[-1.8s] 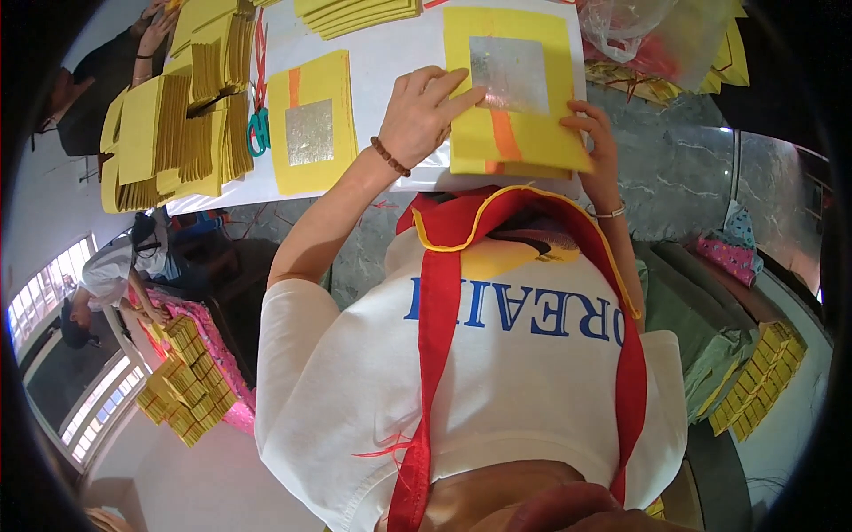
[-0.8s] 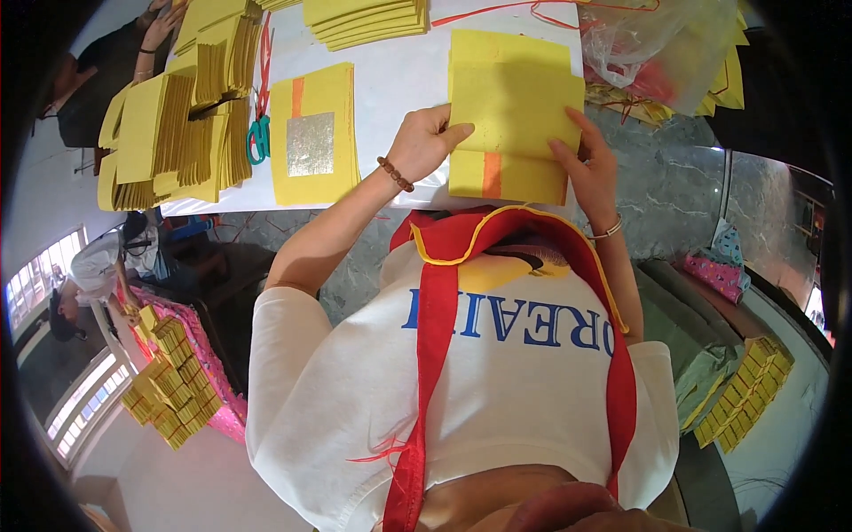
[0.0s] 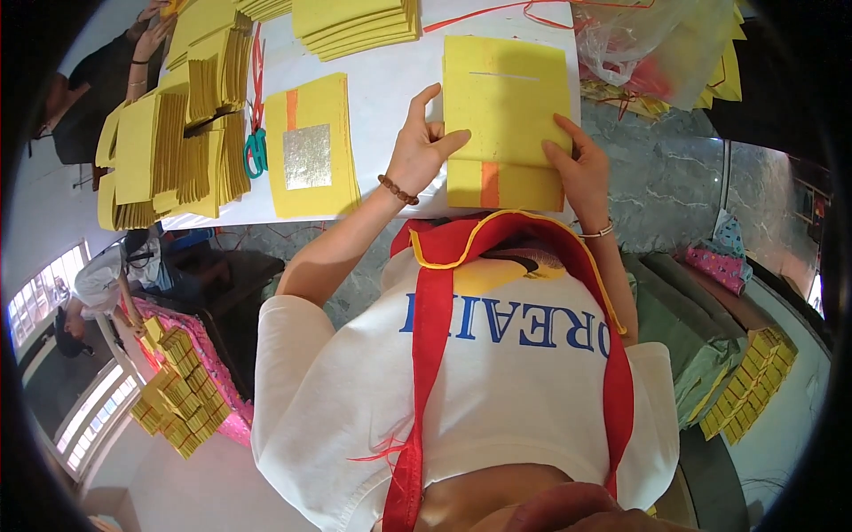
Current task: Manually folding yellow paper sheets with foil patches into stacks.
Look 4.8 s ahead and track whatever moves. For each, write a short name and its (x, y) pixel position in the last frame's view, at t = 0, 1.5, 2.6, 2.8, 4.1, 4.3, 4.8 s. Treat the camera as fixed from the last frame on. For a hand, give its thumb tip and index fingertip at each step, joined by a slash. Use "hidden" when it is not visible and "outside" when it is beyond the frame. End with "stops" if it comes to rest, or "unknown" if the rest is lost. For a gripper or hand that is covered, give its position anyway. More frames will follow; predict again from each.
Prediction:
yellow paper sheet with foil patch: (505, 124) (512, 123) outside outside outside (354, 3) hidden
left hand: (464, 136)/(438, 91) (515, 172)/(525, 133) (334, 4)/outside (345, 15)/outside (366, 38)/outside (442, 111)/(457, 78) (485, 196)/(490, 169)
right hand: (547, 144)/(555, 119) (514, 180)/(535, 134) (576, 151)/(558, 141) (575, 149)/(557, 141) (553, 164)/(558, 142) (548, 158)/(553, 137) (578, 145)/(554, 135)

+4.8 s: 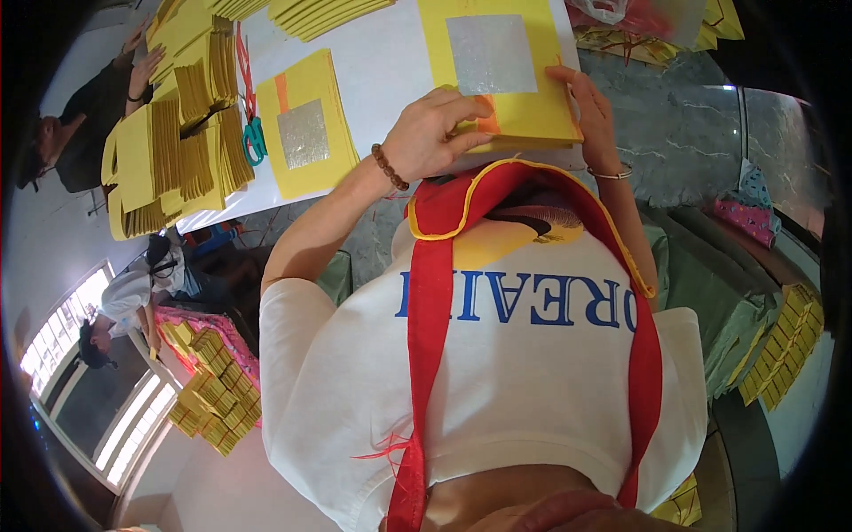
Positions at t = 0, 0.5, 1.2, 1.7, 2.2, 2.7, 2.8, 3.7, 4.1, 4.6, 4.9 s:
yellow paper sheet with foil patch: (495, 63) (494, 59) (495, 62) (499, 55) (503, 102) (507, 76) (505, 76) (500, 82) stops
left hand: (484, 141)/(485, 113) (473, 113)/(469, 111) (463, 98)/(465, 106) (452, 92)/(467, 63) (451, 132)/(472, 104) (461, 110)/(457, 94) (462, 112)/(457, 88) (460, 108)/(420, 61) (459, 106)/(426, 61) (521, 114)/(520, 61) (514, 119)/(519, 63)
right hand: (576, 78)/(550, 73) (577, 75)/(548, 71) (562, 89)/(551, 72) (551, 92)/(549, 74) (552, 144)/(548, 122) (548, 93)/(553, 65) (544, 97)/(554, 59) (538, 94)/(544, 65) (537, 89)/(545, 62) (535, 89)/(541, 61) (520, 107)/(530, 61)

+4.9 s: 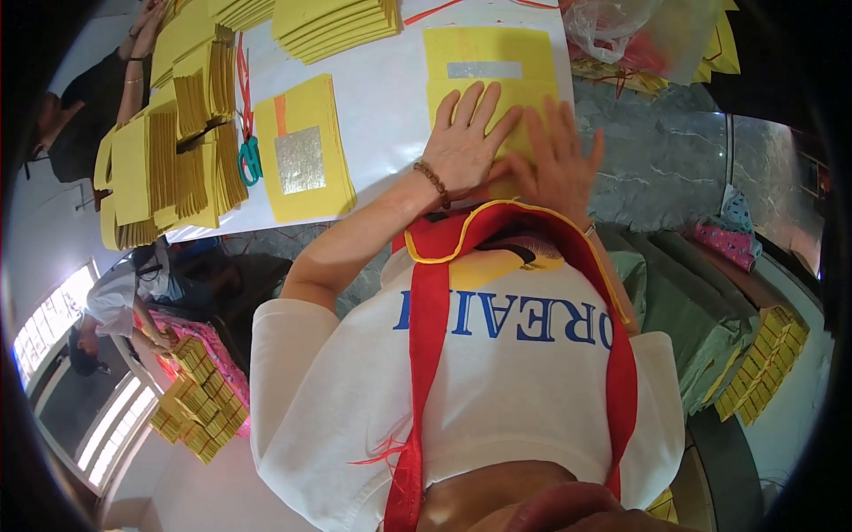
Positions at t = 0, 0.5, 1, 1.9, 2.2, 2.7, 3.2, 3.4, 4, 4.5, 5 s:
yellow paper sheet with foil patch: (494, 124) (497, 123) (495, 118) outside outside (342, 3) (340, 3) (340, 3) (340, 3) hidden hidden
left hand: (506, 162)/(516, 109) (508, 169)/(518, 123) (506, 147)/(519, 114) (327, 10)/outside (338, 31)/outside (351, 43)/outside (342, 41)/outside (349, 44)/outside (347, 47)/outside (325, 17)/(300, 25) (319, 12)/(337, 19)
right hand: (514, 153)/(528, 110) (515, 149)/(527, 110) (557, 101)/(548, 75) (573, 143)/(568, 126) (578, 142)/(573, 126) (578, 143)/(572, 129) (574, 143)/(569, 130) (572, 144)/(564, 130) outside (383, 13)/outside (388, 12)/outside

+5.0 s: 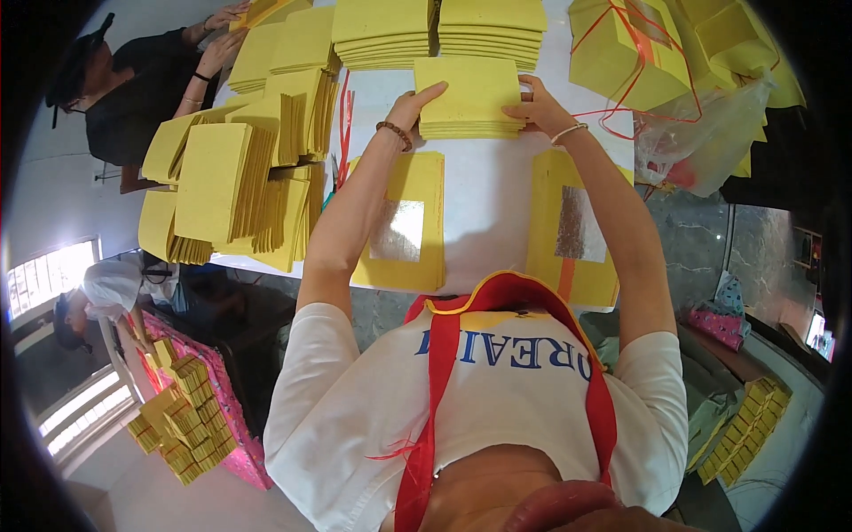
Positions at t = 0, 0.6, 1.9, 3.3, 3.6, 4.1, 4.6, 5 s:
stack of folded yellow sheets: (467, 97) (498, 95) (476, 81) (480, 81) (487, 86) (492, 64) (484, 55) (462, 49)
left hand: (443, 85)/(448, 94) (475, 124)/(444, 64) (454, 124)/(405, 45) (474, 123)/(443, 75) (474, 132)/(448, 82) (428, 104)/(397, 57) (470, 73)/(379, 46) (450, 51)/outside
right hand: (502, 108)/(516, 79) (530, 124)/(537, 56) (498, 94)/(501, 34) (497, 100)/(499, 50) (501, 108)/(505, 52) (531, 71)/(533, 43) (531, 56)/(514, 48) (525, 77)/(534, 53)

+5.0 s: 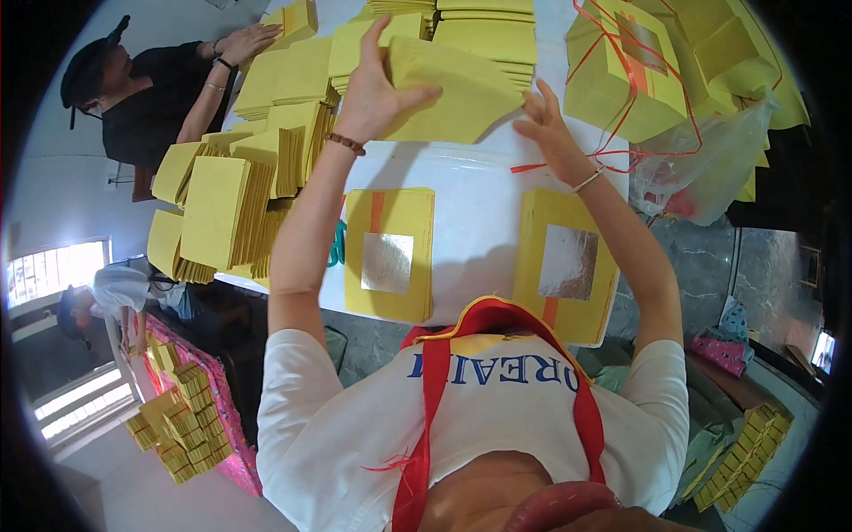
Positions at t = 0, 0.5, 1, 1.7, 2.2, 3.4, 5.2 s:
stack of folded yellow sheets: (446, 90) (464, 126) (457, 128) (469, 123) (462, 158) (468, 213) (477, 122)
left hand: (436, 91)/(386, 23) (475, 142)/(495, 66) (437, 167)/(412, 90) (462, 154)/(433, 100) (460, 163)/(435, 131) (451, 213)/(466, 178) (439, 113)/(446, 103)
right hand: (514, 114)/(528, 86) (472, 149)/(481, 89) (474, 147)/(479, 91) (482, 157)/(492, 94) (478, 136)/(478, 108) (498, 135)/(483, 124) (503, 107)/(491, 113)

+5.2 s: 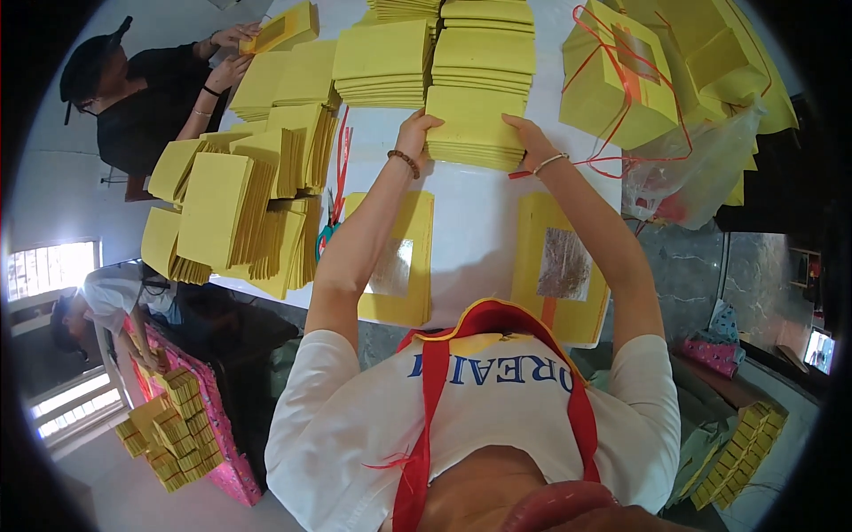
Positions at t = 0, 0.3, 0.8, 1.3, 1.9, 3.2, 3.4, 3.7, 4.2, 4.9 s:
left hand: (439, 118)/(444, 109) (441, 113)/(445, 102) (431, 108)/(433, 98) (450, 141)/(457, 121) (447, 140)/(454, 126) (446, 150)/(469, 119) (445, 150)/(467, 119) (448, 153)/(473, 117) (486, 195)/(504, 167) (501, 257)/(497, 229)
right hand: (500, 114)/(488, 119) (504, 109)/(493, 117) (521, 101)/(516, 108) (647, 198)/(643, 183) (611, 295)/(617, 286) (607, 290)/(614, 282) (607, 290)/(615, 282) (607, 290)/(615, 282) (609, 291)/(617, 283) (624, 283)/(615, 262)

